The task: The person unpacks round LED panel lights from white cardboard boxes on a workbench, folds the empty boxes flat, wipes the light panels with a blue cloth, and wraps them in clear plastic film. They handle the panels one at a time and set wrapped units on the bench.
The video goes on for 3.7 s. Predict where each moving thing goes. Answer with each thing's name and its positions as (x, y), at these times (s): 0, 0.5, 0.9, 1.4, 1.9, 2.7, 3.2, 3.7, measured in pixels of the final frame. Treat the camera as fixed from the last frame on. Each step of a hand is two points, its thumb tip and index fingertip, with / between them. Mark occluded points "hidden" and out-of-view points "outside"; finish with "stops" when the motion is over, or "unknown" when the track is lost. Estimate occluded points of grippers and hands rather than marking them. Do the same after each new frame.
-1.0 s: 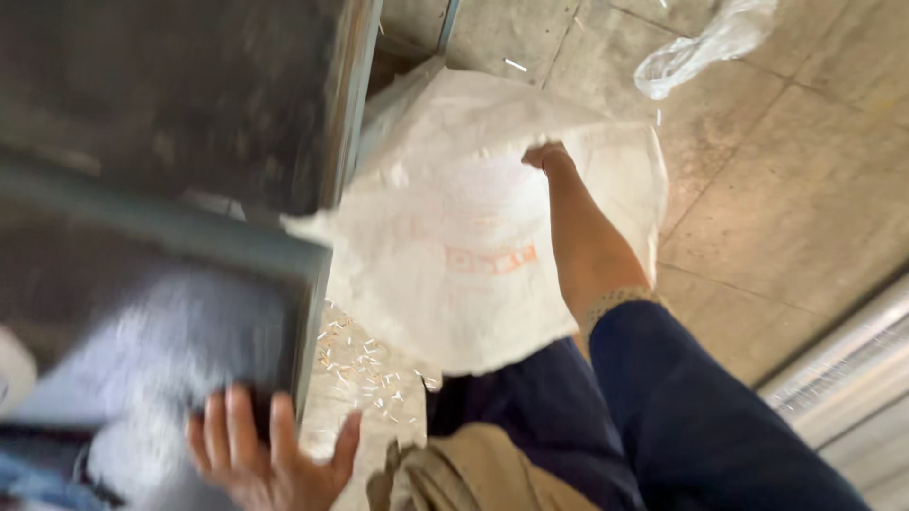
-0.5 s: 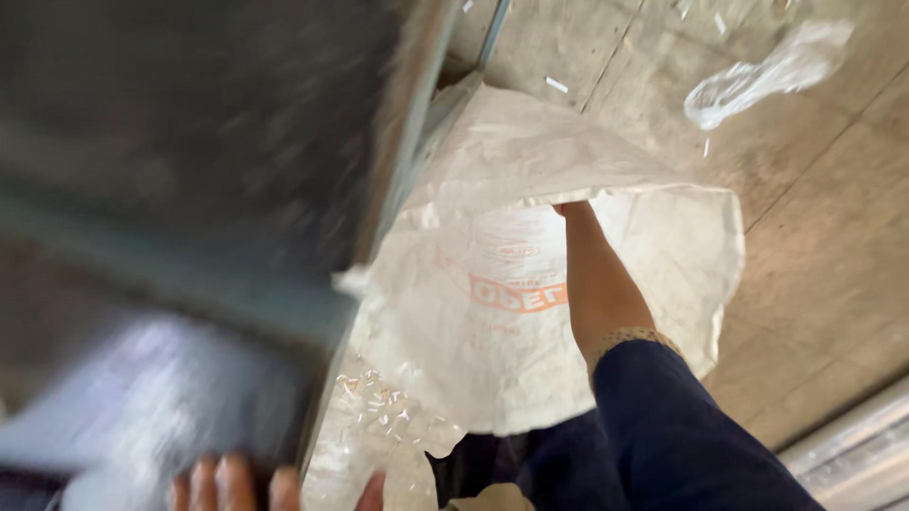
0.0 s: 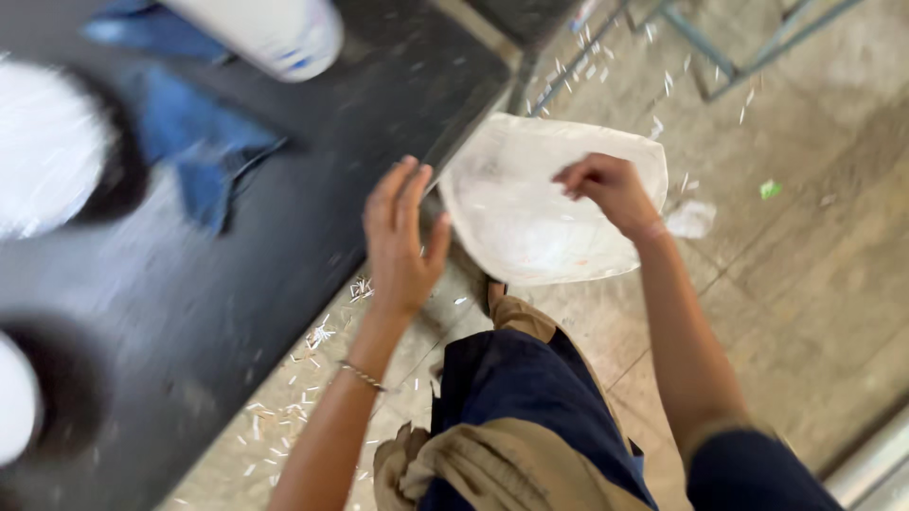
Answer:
clear plastic bag: hidden (432, 381) (330, 505) (254, 441) (211, 283) (233, 258) (229, 240) (184, 293)
round LED panel light with dark rim: (11, 397) (11, 397) (11, 397) (11, 397) (11, 397) (11, 397) outside (110, 173)
left hand: (453, 222)/(426, 169) (343, 404)/(338, 389) outside/(245, 492) (145, 480)/(160, 464) (85, 290)/(89, 287) (216, 260)/(164, 234) (233, 248)/(165, 225) (169, 269)/(121, 233)
right hand: (574, 188)/(568, 190) (512, 329)/(505, 323) outside (309, 460)/(269, 434) (279, 342)/(174, 272) (257, 207)/(252, 168) (81, 390)/(18, 407) (128, 72)/(110, 66)

